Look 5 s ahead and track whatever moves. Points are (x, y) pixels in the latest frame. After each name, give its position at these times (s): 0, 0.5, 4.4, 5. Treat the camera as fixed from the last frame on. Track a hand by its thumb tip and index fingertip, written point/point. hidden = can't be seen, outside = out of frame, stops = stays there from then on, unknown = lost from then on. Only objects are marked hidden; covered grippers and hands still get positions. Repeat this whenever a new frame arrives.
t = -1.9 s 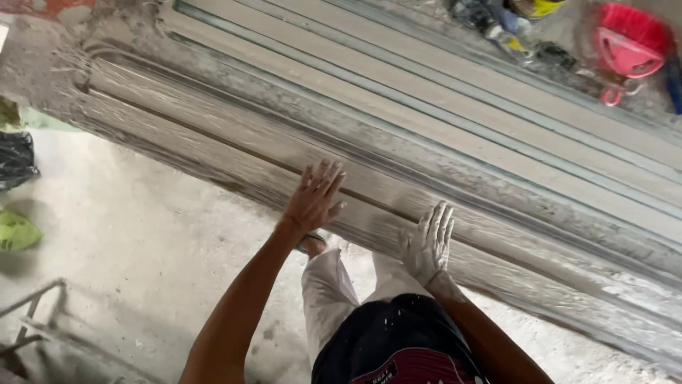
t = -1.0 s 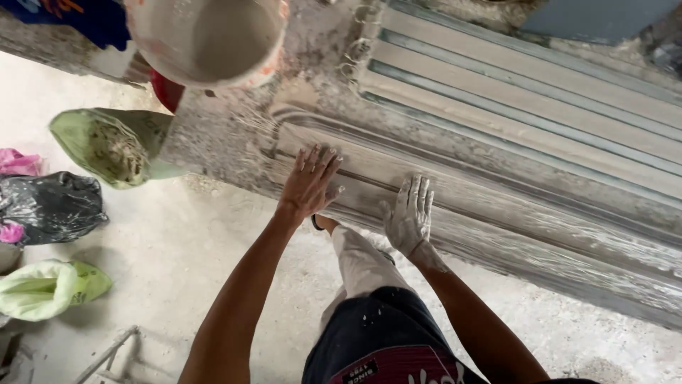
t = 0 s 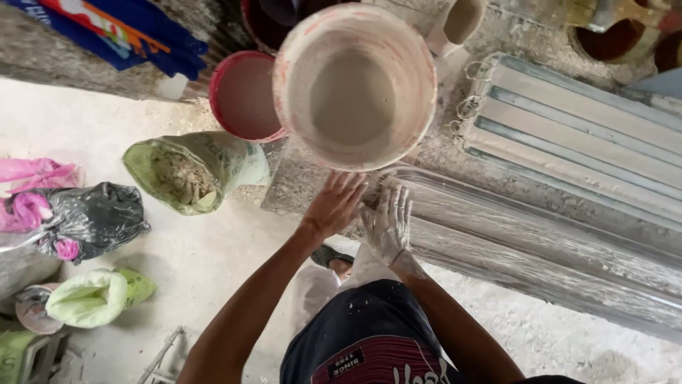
left hand: (357, 207)/(363, 182) (239, 288)/(218, 274) outside outside
right hand: (363, 211)/(386, 187) (439, 194)/(444, 184) (235, 292)/(241, 284) outside

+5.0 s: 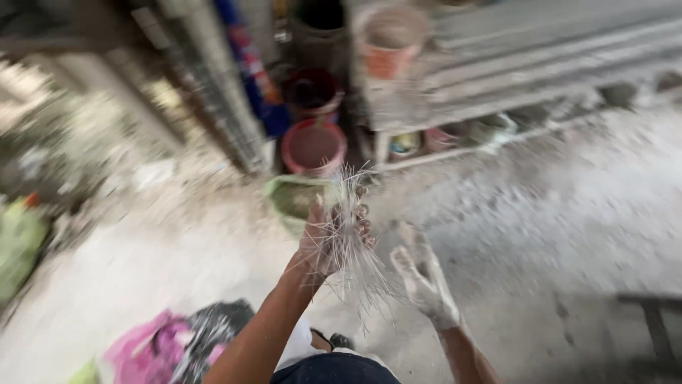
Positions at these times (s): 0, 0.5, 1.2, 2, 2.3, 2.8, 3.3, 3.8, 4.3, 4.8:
bundle of white fiber strands: (345, 237) (641, 241) outside outside outside outside outside outside outside outside
left hand: (316, 197)/(359, 192) (665, 264)/(650, 228) outside outside outside outside outside outside outside outside
right hand: (399, 250)/(400, 223) (637, 278)/(622, 277) outside outside outside outside outside outside outside outside

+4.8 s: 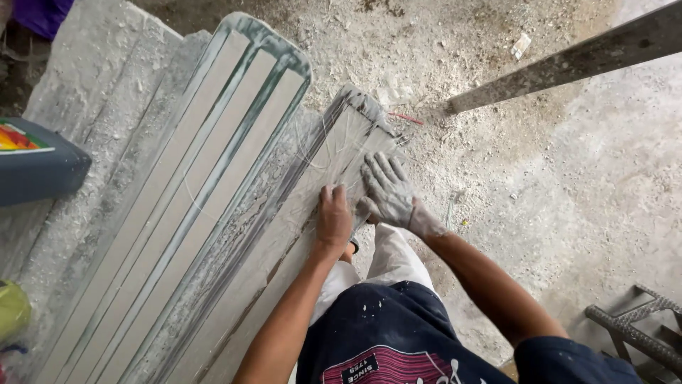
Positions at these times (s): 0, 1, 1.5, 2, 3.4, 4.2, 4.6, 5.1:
bundle of white fiber strands: (350, 176) (358, 145) stops
left hand: (343, 199)/(343, 185) (354, 196)/(341, 171) (358, 188)/(342, 160) (376, 131)/(346, 109) (345, 174)/(336, 157) (364, 183)/(356, 170) (349, 195)/(347, 169) (347, 223)/(334, 227)
right hand: (365, 196)/(370, 161) (366, 181)/(369, 143) (360, 177)/(352, 138) (394, 124)/(396, 87) (354, 162)/(351, 124) (385, 150)/(382, 123) (370, 180)/(365, 170) (371, 174)/(363, 157)

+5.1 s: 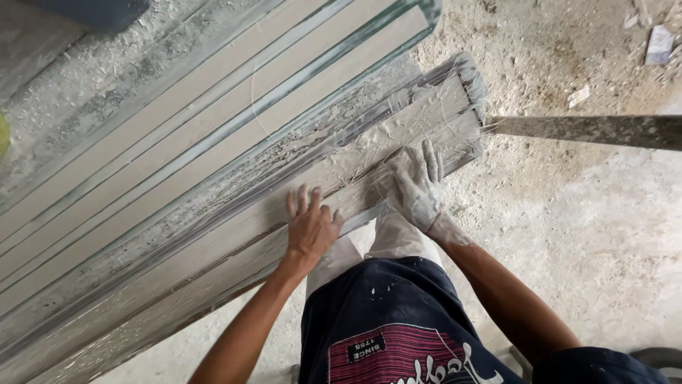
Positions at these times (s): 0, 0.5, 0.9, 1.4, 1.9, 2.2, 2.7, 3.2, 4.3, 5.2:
left hand: (343, 216)/(327, 214) (365, 193)/(342, 174) (367, 167)/(338, 159) (370, 171)/(334, 175) (389, 151)/(363, 135) (425, 127)/(400, 110) (457, 123)/(438, 100) (473, 120)/(456, 93) (430, 138)/(416, 116) (452, 157)/(432, 125)
right hand: (392, 180)/(392, 161) (408, 163)/(406, 147) (409, 145)/(401, 131) (419, 119)/(406, 98) (427, 127)/(401, 104) (454, 95)/(448, 82) (470, 86)/(469, 82) (487, 84)/(482, 75) (460, 66)/(468, 71) (469, 124)/(440, 143)

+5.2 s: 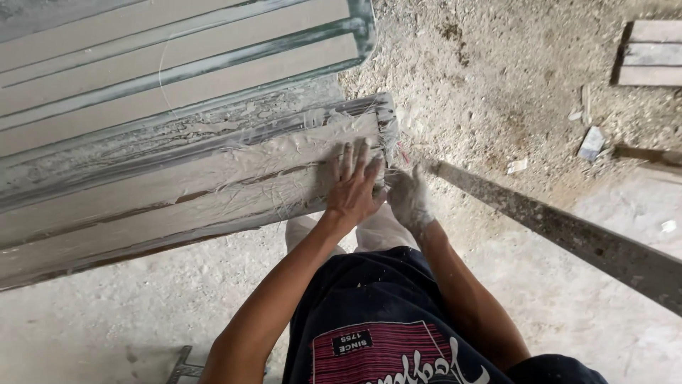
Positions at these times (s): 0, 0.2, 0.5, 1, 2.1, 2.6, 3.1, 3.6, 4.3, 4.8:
left hand: (386, 191)/(378, 155) (371, 202)/(365, 167) (371, 208)/(374, 175) (309, 224)/(290, 193) (268, 170)/(245, 141) (262, 165)/(235, 137) (219, 135)/(222, 123) (193, 179)/(184, 158) (347, 159)/(346, 125) (371, 134)/(391, 106)
right hand: (417, 164)/(388, 173) (427, 171)/(399, 172) (441, 200)/(427, 209) (335, 234)/(330, 201) (284, 215)/(287, 178) (294, 195)/(303, 159) (294, 177)/(301, 143) (224, 192)/(236, 150) (383, 167)/(393, 144) (427, 187)/(428, 173)

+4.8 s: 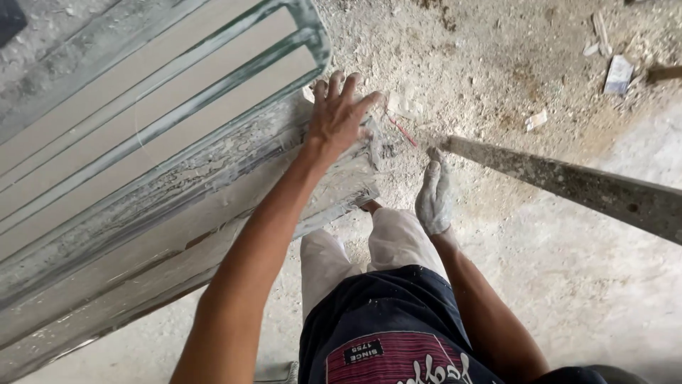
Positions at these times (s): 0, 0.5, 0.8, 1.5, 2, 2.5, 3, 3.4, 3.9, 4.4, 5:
left hand: (367, 124)/(379, 90) (363, 110)/(371, 77) (374, 148)/(355, 112) (347, 128)/(341, 122) (317, 142)/(310, 128) (369, 138)/(355, 98) (341, 164)/(345, 135) (378, 156)/(367, 144) (374, 153)/(365, 150) (363, 178)/(353, 164) (373, 211)/(363, 160)
right hand: (438, 165)/(437, 149) (444, 167)/(440, 153) (438, 163)/(431, 150) (354, 163)/(370, 125) (346, 161)/(353, 119) (388, 135)/(409, 99) (405, 157)/(426, 125) (397, 160)/(402, 141) (399, 160)/(407, 145) (400, 157)/(408, 144) (426, 178)/(413, 182)

